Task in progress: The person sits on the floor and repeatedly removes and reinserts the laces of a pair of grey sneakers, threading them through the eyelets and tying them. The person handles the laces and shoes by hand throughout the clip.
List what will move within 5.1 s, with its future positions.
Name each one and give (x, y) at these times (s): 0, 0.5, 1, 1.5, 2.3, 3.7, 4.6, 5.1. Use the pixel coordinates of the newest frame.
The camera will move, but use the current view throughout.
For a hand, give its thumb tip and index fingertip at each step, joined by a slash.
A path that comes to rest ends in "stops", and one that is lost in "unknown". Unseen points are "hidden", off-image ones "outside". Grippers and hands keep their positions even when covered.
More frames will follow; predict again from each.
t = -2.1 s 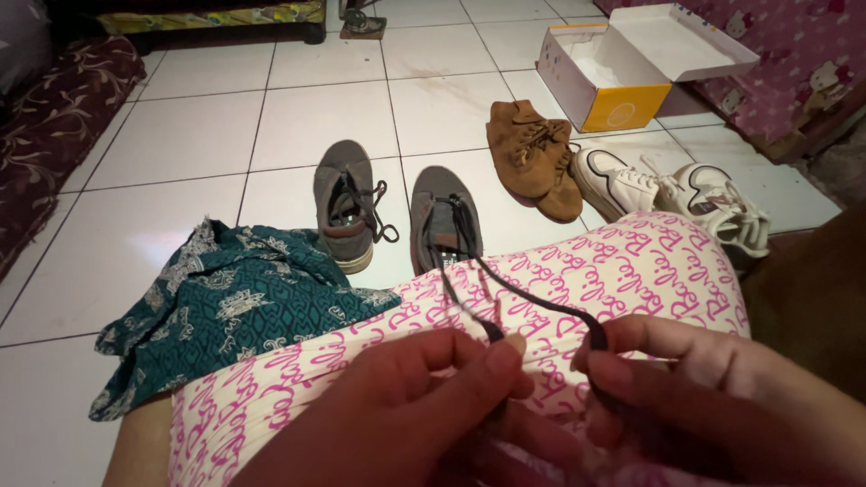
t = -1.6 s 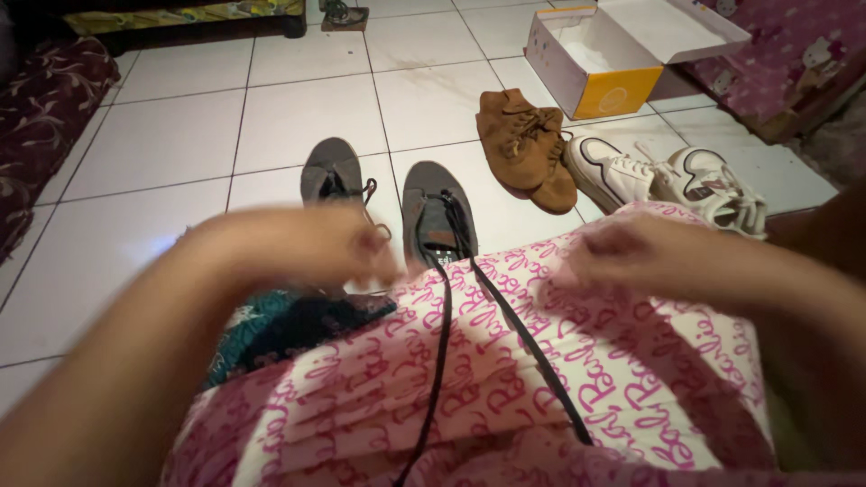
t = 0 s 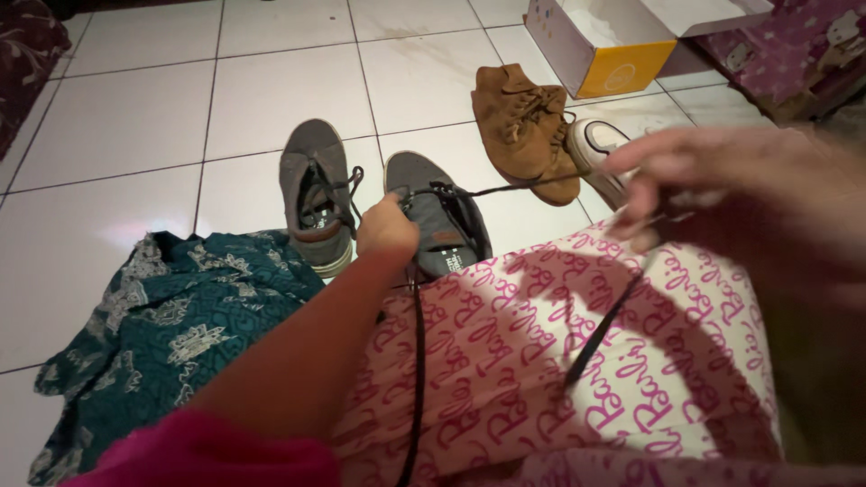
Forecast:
grey sneaker: (436, 214) (431, 218) (431, 213) (425, 213) (423, 215) (432, 220) (421, 208) (415, 210)
black shoelace: (521, 185) (503, 193) (492, 197) (403, 193) (397, 194) (399, 204) (397, 266) (406, 293)
left hand: (407, 225)/(398, 200) (412, 209)/(399, 194) (398, 203)/(390, 190) (389, 208)/(387, 193) (392, 208)/(388, 191) (394, 214)/(382, 189) (412, 221)/(406, 209) (401, 239)/(408, 230)

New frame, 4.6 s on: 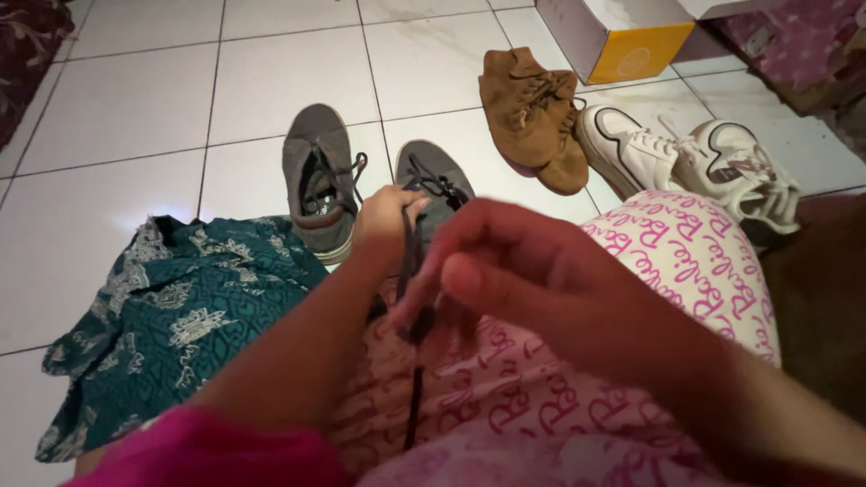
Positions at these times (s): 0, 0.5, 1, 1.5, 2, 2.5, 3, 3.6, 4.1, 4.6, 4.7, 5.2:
black shoelace: (411, 250) (421, 277) (427, 279) (426, 281) (419, 280) (447, 269) (472, 166) (474, 164) (421, 258) (452, 176) (456, 177) (459, 173)
left hand: (426, 206)/(421, 193) (416, 223)/(423, 214) (391, 225)/(405, 192) (415, 191)/(398, 194) (411, 209)/(421, 186) (423, 228)/(444, 199) (413, 182)/(424, 191) (465, 147)/(462, 94) (437, 132)/(439, 135) (446, 175)/(440, 173) (449, 175)/(442, 177) (449, 175)/(448, 172)
right hand: (463, 268)/(440, 283) (435, 183)/(427, 202) (426, 195)/(425, 203) (415, 218)/(413, 229) (405, 260)/(416, 255) (434, 232)/(441, 250) (532, 155)/(534, 187) (552, 102)/(555, 109) (441, 197)/(465, 167) (473, 176)/(467, 177) stops

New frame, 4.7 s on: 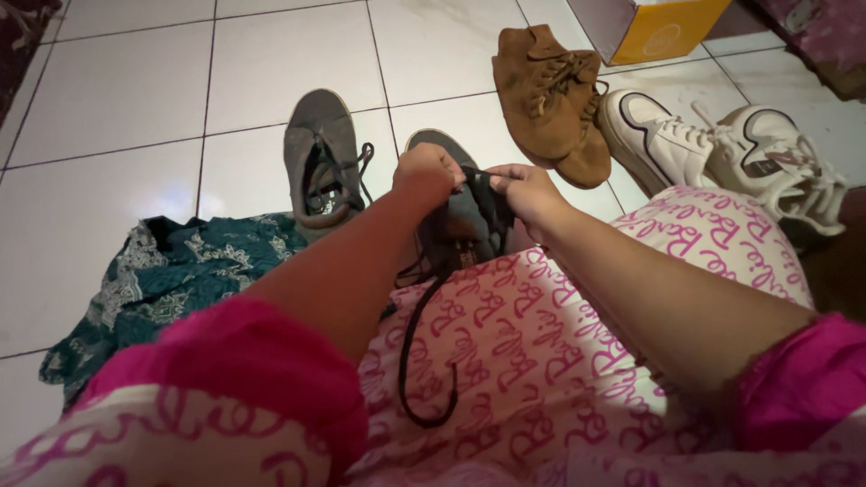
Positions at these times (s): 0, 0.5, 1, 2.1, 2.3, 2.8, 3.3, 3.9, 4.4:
black shoelace: (468, 179) (472, 174) (471, 173) (475, 174) (472, 175) (468, 175) (477, 181) (484, 185) (529, 172)
left hand: (461, 177)/(454, 178) (461, 176)/(459, 172) (458, 175)/(456, 175) (464, 177)/(462, 172) (459, 176)/(459, 171) (462, 174)/(454, 153) (462, 177)/(452, 168) (429, 213)/(423, 208) (435, 214)/(423, 206)
right hand: (491, 179)/(482, 177) (492, 180)/(482, 177) (491, 181)/(480, 178) (487, 180)/(478, 177) (484, 183)/(488, 171) (478, 187)/(482, 175) (503, 176)/(504, 175) (511, 155)/(513, 148) (661, 106)/(682, 97)

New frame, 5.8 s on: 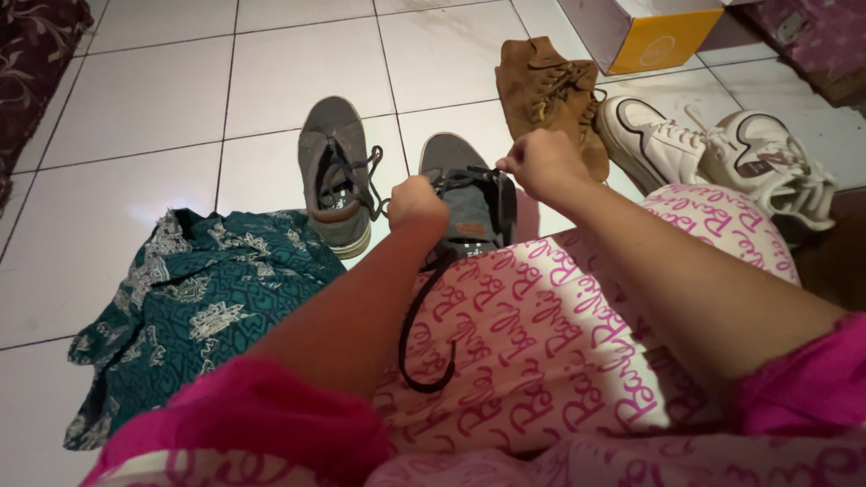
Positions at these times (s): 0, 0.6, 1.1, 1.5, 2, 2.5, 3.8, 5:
black shoelace: (483, 173) (517, 160) (513, 169) (486, 181) (488, 171) (497, 174) (541, 169) (434, 202)
left hand: (433, 205)/(429, 196) (435, 206)/(429, 198) (433, 213)/(428, 206) (453, 234)/(427, 223) (460, 209)/(451, 204) (442, 211)/(424, 227) (424, 205)/(422, 201) (424, 211)/(425, 202)
right hand: (498, 164)/(512, 166) (587, 127)/(599, 140) (591, 158)/(602, 162) (493, 175)/(509, 173) (509, 163)/(499, 172) (533, 135)/(517, 151) (602, 26)/(610, 11) (448, 199)/(449, 192)

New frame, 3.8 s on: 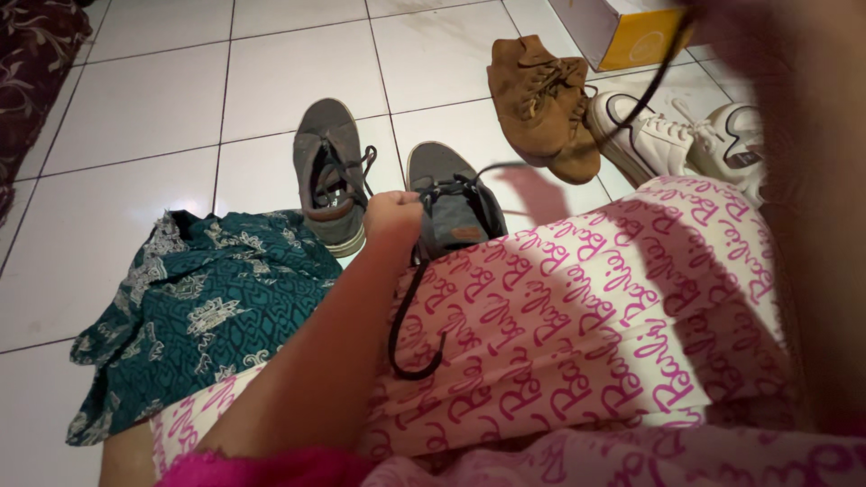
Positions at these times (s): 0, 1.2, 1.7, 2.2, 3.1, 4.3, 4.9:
black shoelace: (528, 164) (427, 200) (423, 201) (421, 203) (419, 239) (415, 245) (406, 270)
left hand: (417, 204)/(416, 199) (417, 209)/(419, 200) (416, 211)/(420, 201) (413, 206)/(417, 197) (414, 206)/(422, 195) (437, 222)/(425, 229) (418, 176)/(398, 199)
right hand: (581, 22)/(589, 6) (440, 196)/(441, 190) (433, 198)/(436, 192) (429, 209)/(422, 198) (429, 231)/(431, 233) (432, 204)/(427, 221) (424, 262)/(432, 258)

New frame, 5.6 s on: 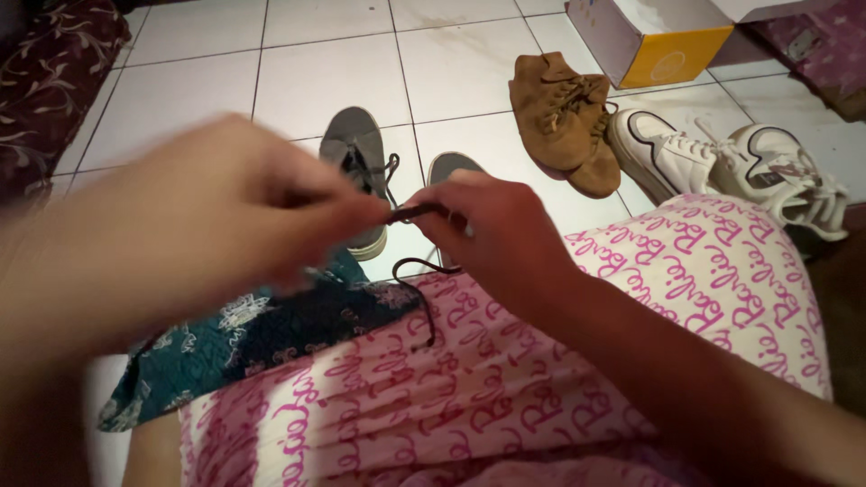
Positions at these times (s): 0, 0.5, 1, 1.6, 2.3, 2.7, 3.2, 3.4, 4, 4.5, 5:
grey sneaker: (456, 183) (456, 183) (456, 183) (456, 183) (475, 212) stops
black shoelace: (403, 214) (459, 157) (462, 78) (428, 231) (481, 208) (492, 201) (493, 200) stops
left hand: (350, 211)/(313, 245) (455, 102)/(468, 60) (411, 106)/(405, 136) (472, 178)/(468, 193) (479, 196)/(471, 195) (483, 198)/(478, 202) (484, 196)/(476, 200) (486, 197)/(478, 202) (492, 203)/(484, 205) (489, 202)/(491, 206) (475, 210)/(472, 195)
right hand: (420, 223)/(419, 206) (513, 12)/(502, 30) (589, 17)/(579, 40) (477, 166)/(475, 173) (501, 206)/(504, 209) (511, 201)/(502, 208) (512, 200)/(503, 206) (514, 200)/(505, 207) (509, 200)/(502, 202) (505, 204)/(504, 195) (523, 192)/(526, 192)

